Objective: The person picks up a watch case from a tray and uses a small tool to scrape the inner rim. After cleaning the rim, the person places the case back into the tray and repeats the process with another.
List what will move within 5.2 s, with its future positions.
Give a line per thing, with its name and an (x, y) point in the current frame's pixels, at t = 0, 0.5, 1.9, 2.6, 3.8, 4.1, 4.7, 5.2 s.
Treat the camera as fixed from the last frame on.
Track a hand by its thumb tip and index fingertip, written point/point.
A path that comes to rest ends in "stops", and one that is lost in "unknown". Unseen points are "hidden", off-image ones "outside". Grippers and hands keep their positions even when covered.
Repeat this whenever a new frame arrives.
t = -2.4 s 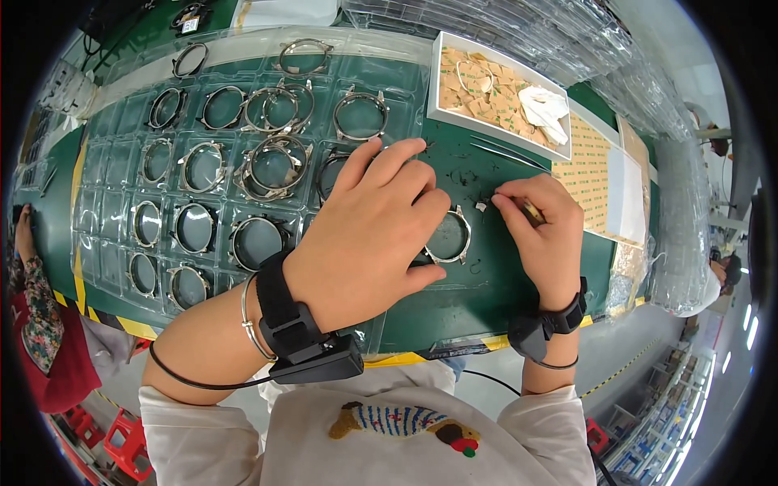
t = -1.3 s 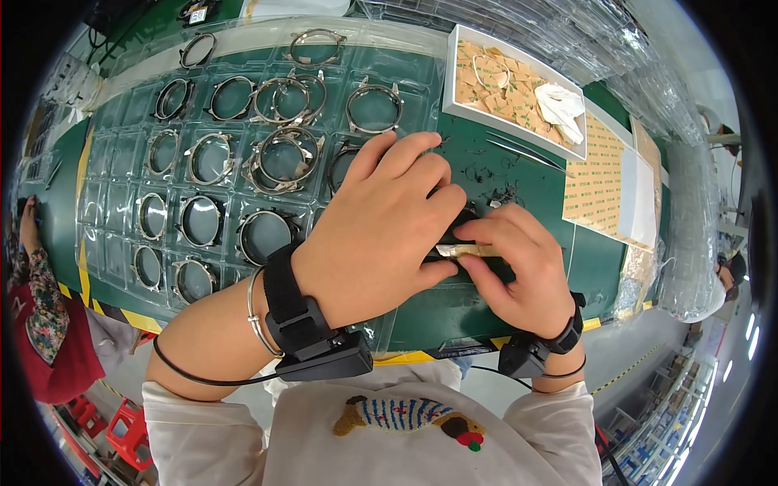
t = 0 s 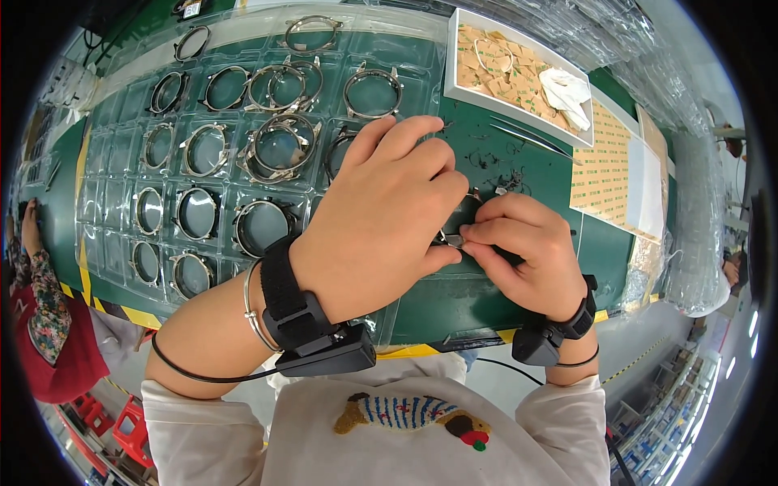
silver metal watch case: (461, 220) hidden hidden (459, 217) (471, 208) stops
small scraper knife with tan handle: (486, 244) (487, 242) (483, 236) (479, 230) (495, 233) (505, 233) (564, 208) (502, 236)
right hand: (470, 247)/(469, 235) (468, 245)/(468, 235) (466, 241)/(466, 232) (461, 232)/(459, 222) (473, 238)/(469, 224) (476, 236)/(480, 227) (523, 197)/(530, 187) (475, 235)/(472, 226)

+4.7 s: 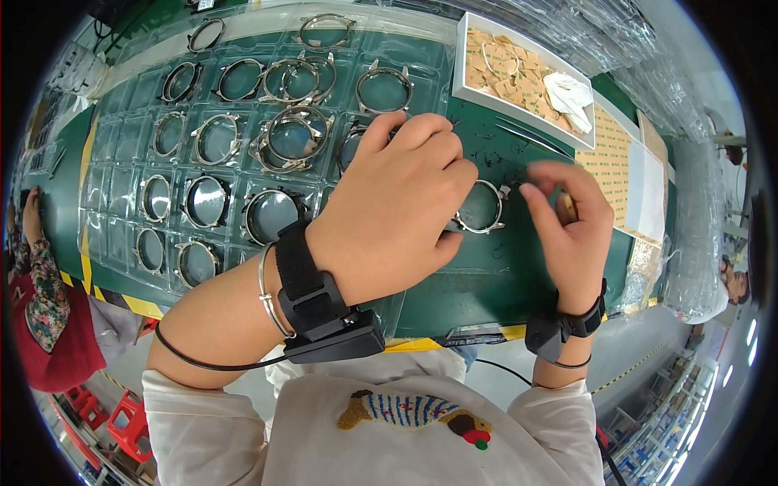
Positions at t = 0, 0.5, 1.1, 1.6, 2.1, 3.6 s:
small scraper knife with tan handle: (565, 207) (505, 233) (504, 226) (543, 212) (564, 202) (493, 230)
right hand: (525, 195)/(533, 186) (479, 232)/(476, 222) (483, 230)/(485, 221) (515, 211)/(522, 211) (535, 186)/(545, 194) (488, 234)/(482, 218)

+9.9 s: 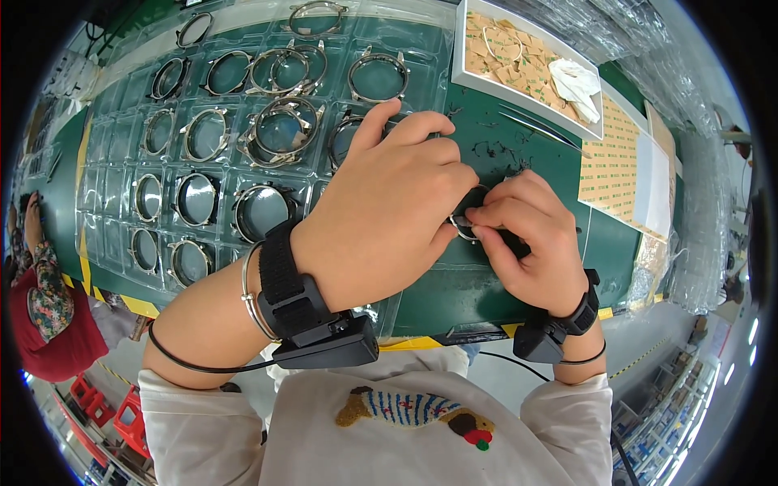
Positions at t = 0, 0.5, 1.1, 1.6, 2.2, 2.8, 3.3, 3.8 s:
small scraper knife with tan handle: (497, 225) (505, 224) (514, 219) (493, 221) (495, 222) (500, 223) (499, 222) (499, 217)

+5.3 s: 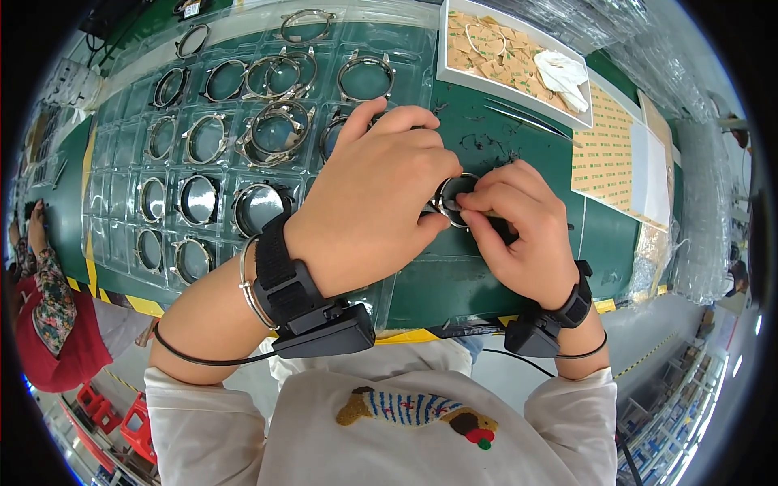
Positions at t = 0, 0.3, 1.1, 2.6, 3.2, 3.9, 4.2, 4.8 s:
left hand: (432, 213)/(449, 175) (432, 212)/(449, 174) (434, 213)/(447, 175) (438, 214)/(445, 177) (440, 208)/(442, 176) (429, 233)/(459, 181) (430, 233)/(461, 186) (441, 226)/(460, 182)
right hand: (473, 212)/(469, 202) (471, 214)/(467, 204) (472, 213)/(469, 205) (474, 214)/(468, 206) (473, 202)/(468, 193) (468, 224)/(465, 214) (482, 229)/(484, 209) (463, 220)/(465, 208)

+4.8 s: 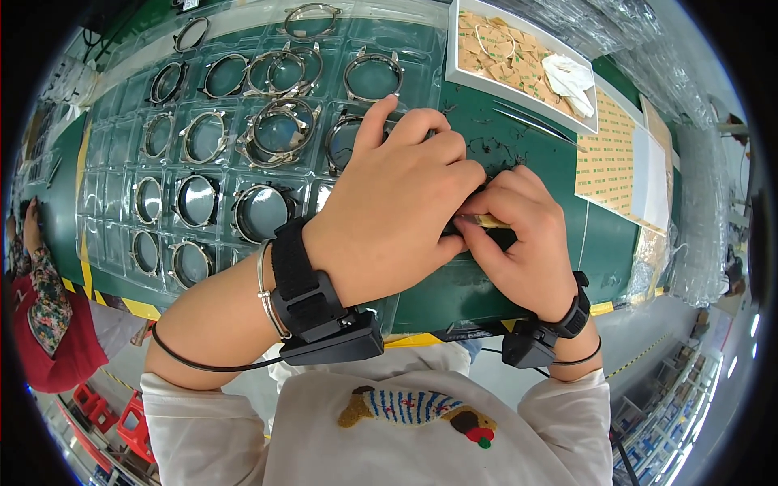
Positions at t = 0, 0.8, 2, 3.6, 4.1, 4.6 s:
small scraper knife with tan handle: (491, 221) (557, 183) (506, 211) (501, 228) (499, 224) (501, 218)
left hand: (445, 230)/(466, 186) (445, 239)/(473, 169) (441, 233)/(464, 182) stops
right hand: (468, 224)/(471, 212) (537, 167)/(539, 165) (494, 216)/(485, 198) (483, 227)/(477, 218) (483, 225)/(476, 217) (486, 220)/(481, 209)

